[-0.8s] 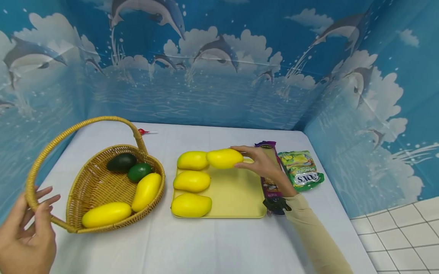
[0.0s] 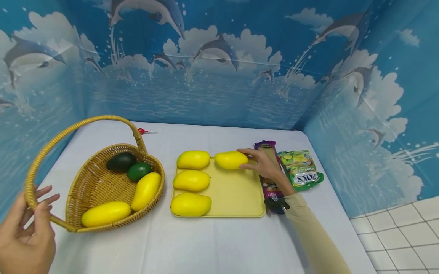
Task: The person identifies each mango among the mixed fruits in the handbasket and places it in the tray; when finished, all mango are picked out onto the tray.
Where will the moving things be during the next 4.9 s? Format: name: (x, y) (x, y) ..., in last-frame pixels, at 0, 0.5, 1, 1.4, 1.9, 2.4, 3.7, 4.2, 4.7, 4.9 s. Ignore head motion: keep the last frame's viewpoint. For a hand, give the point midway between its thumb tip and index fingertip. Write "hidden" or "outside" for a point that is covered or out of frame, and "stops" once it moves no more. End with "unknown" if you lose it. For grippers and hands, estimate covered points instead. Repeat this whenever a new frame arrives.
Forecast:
yellow mango: (106, 214) (106, 214) (106, 214) (106, 214) (106, 214) (106, 214) (106, 214) (107, 214) (105, 211) (102, 204)
right hand: (245, 158) (245, 159) (244, 161) (245, 158) (219, 145) (171, 169) (117, 206) (119, 209) (116, 204) (115, 195)

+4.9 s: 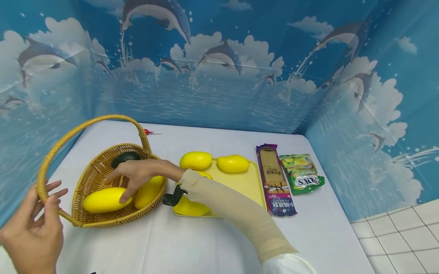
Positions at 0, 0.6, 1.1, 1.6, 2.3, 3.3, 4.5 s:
yellow mango: (108, 200) (113, 195) (140, 178) (175, 170) (217, 172) (236, 179) (235, 181)
right hand: (119, 193) (129, 190) (156, 176) (191, 171) (232, 174) (251, 180) (249, 182)

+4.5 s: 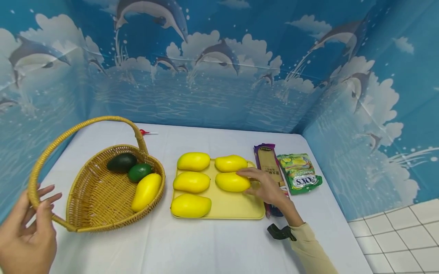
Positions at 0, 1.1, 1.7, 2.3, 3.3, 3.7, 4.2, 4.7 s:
yellow mango: (147, 192) (147, 192) (147, 192) (147, 192) (114, 207) (113, 207) (113, 212) (115, 209)
right hand: (247, 183) (250, 184) (240, 174) (172, 182) (128, 197) (120, 198) (113, 208) (116, 205)

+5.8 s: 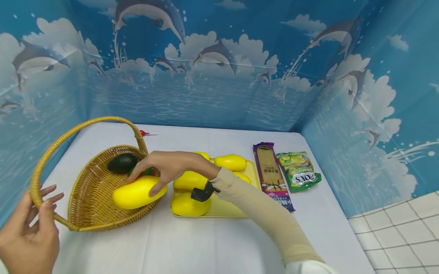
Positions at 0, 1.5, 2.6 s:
yellow mango: (139, 193) (237, 200) (238, 203)
right hand: (145, 190) (246, 198) (249, 202)

